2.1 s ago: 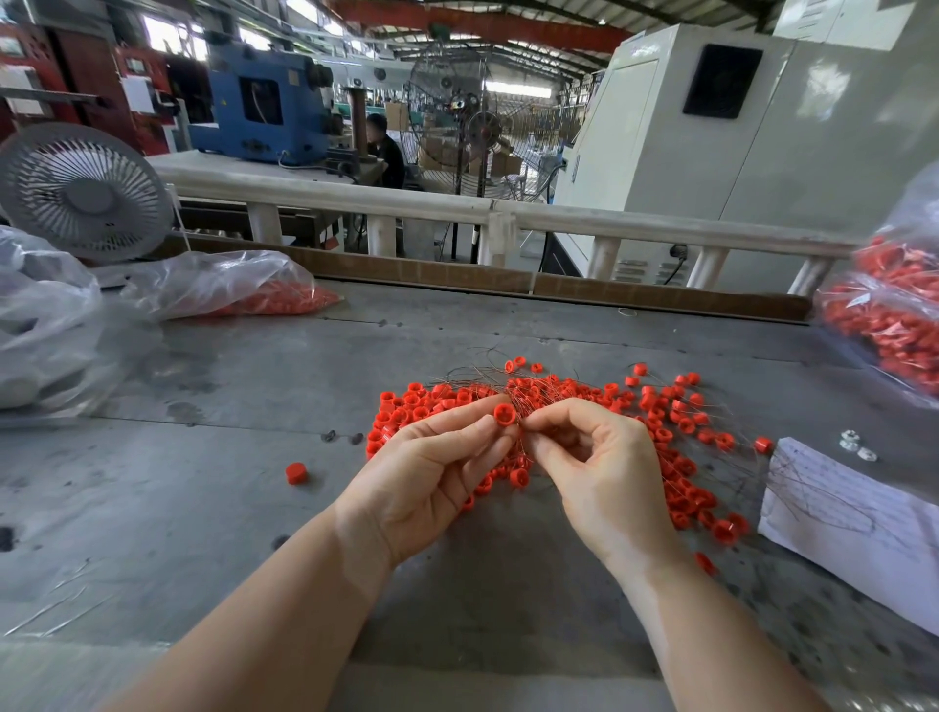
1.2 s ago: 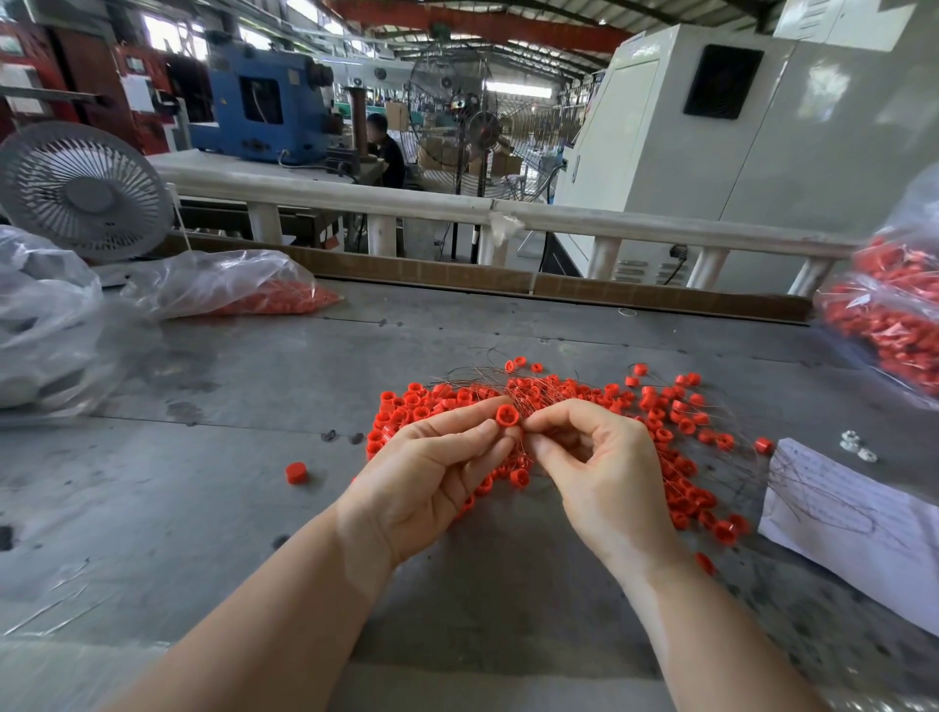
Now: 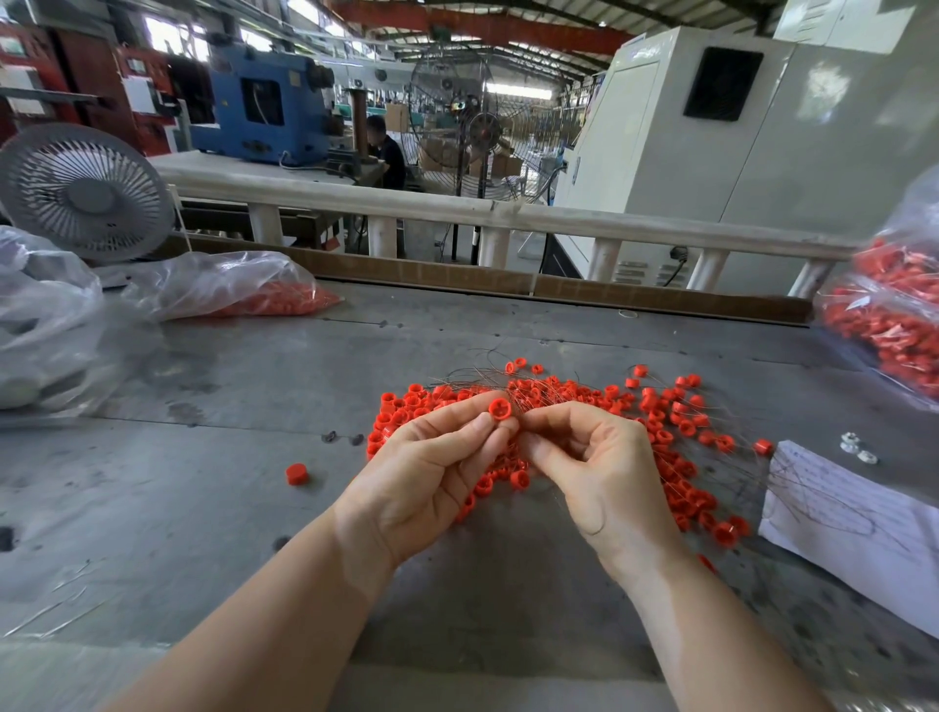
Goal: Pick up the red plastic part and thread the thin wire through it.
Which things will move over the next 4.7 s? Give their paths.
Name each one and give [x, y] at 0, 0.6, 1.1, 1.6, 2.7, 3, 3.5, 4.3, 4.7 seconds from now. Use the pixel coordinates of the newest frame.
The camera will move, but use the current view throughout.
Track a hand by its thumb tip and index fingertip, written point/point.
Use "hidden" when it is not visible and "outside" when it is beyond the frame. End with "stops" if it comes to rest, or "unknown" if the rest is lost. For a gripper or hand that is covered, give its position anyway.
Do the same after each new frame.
red plastic cap: [500, 408] [505, 410] [500, 417] [505, 420] [511, 428] [512, 428] [512, 427] stops
thin wire: [525, 437] [528, 448] [550, 512] [554, 515] [524, 531] stops
small red plastic plug: hidden hidden [540, 414] [537, 415] [523, 426] [520, 428] stops
left hand: [492, 428]/[511, 396] [497, 425]/[514, 399] [492, 431]/[504, 406] [498, 434]/[511, 411] [510, 442]/[526, 416] [509, 438]/[528, 415] [510, 438]/[526, 415] [508, 430]/[523, 407] [507, 430]/[523, 409]
right hand: [510, 433]/[509, 426] [513, 442]/[516, 434] [538, 429]/[545, 404] [530, 423]/[544, 401] [530, 428]/[529, 395] [527, 429]/[527, 406] [528, 430]/[525, 414] [518, 430]/[519, 429] [521, 429]/[520, 430]

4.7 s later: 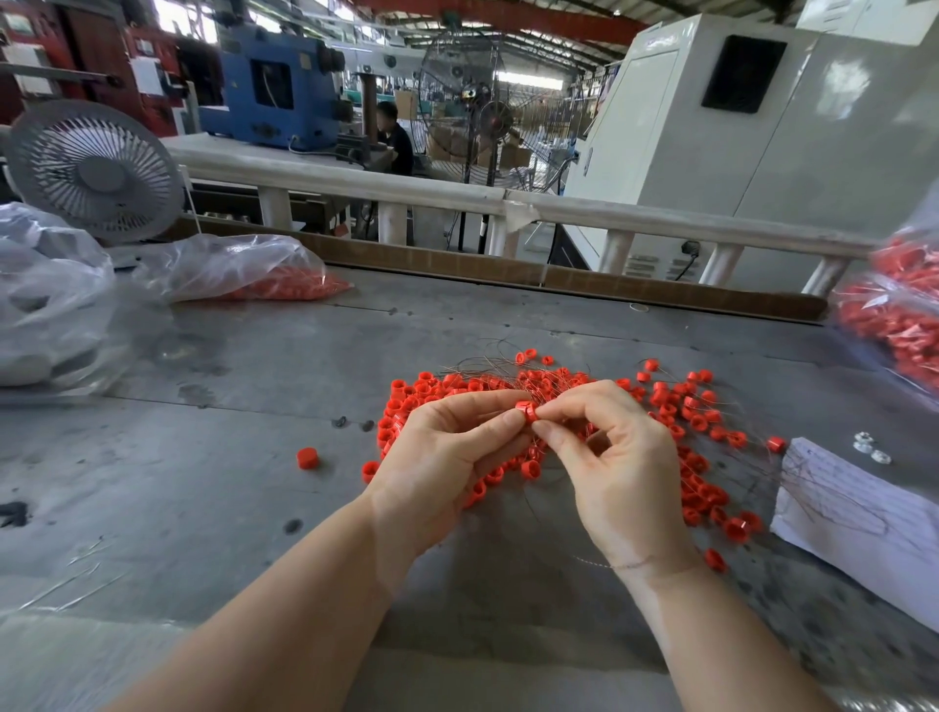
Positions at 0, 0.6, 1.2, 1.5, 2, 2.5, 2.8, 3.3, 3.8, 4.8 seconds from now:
thin wire: [534, 514] [529, 515] [523, 514] [523, 515] [522, 514] [519, 513] stops

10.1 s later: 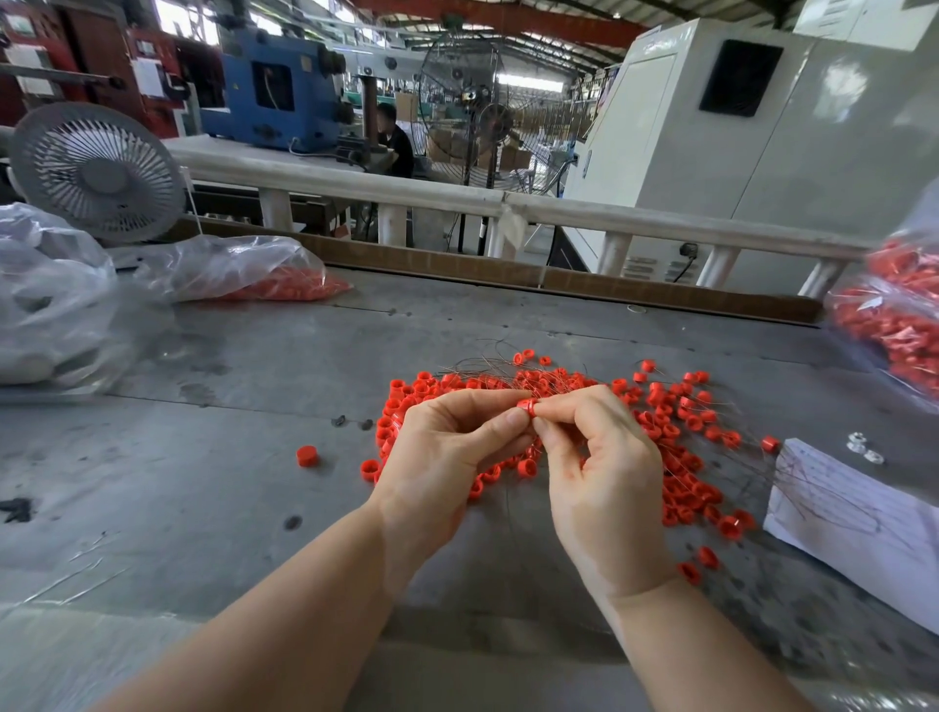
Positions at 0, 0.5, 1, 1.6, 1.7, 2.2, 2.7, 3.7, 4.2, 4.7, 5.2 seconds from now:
red plastic cap: [525, 405] [526, 408] [506, 404] [522, 405] [522, 408] [529, 412] [529, 411] [537, 412] [538, 414] [524, 403] [535, 422]
thin wire: [508, 511] [511, 518] [509, 512] [520, 497] [520, 498] [524, 500] [526, 500] [536, 498] [548, 463] [536, 447] [541, 444]
left hand: [526, 420]/[539, 398] [527, 421]/[538, 400] [518, 415]/[520, 397] [526, 415]/[546, 403] [530, 415]/[552, 406] [532, 421]/[550, 409] [540, 425]/[549, 403] [540, 430]/[557, 399] [546, 427]/[546, 408] [533, 415]/[546, 415] [534, 415]/[548, 439]
right hand: [543, 407]/[535, 411] [543, 413]/[533, 417] [552, 420]/[508, 404] [523, 407]/[527, 401] [523, 411]/[522, 407] [528, 417]/[526, 413] [531, 413]/[523, 401] [545, 416]/[529, 405] [541, 408]/[537, 407] [533, 409]/[517, 399] [528, 424]/[534, 420]

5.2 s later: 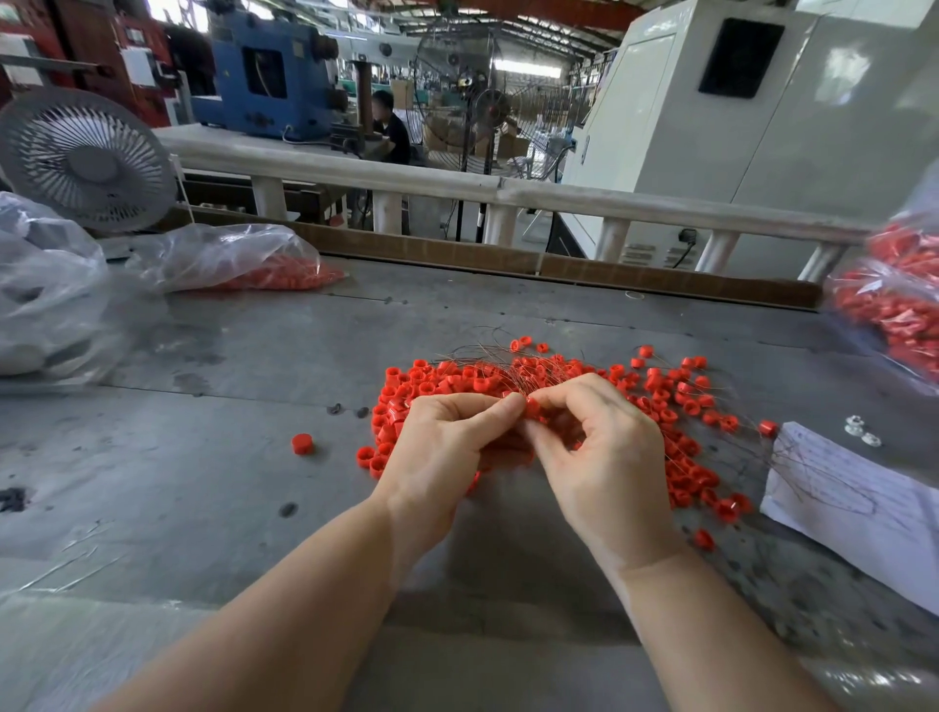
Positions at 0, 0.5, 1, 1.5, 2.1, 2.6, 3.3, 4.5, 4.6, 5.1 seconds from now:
thin wire: [537, 429] [537, 433] [536, 435] [537, 431] [534, 420] [534, 435] [555, 456] [604, 538] [600, 538] [607, 517]
left hand: [530, 399]/[544, 423] [521, 412]/[545, 435] [521, 416]/[544, 437] [530, 400]/[542, 433] [518, 407]/[534, 394] [526, 405]/[539, 396] [530, 416]/[544, 403] [549, 413]/[540, 397] [551, 413]/[540, 397] [548, 407]/[548, 384]
right hand: [524, 408]/[530, 405] [538, 425]/[541, 427] [539, 428]/[544, 435] [522, 415]/[525, 414] [531, 407]/[522, 382] [507, 400]/[519, 391] [528, 396]/[527, 422] [540, 378]/[512, 409] [537, 380]/[499, 407] [546, 380]/[516, 402]

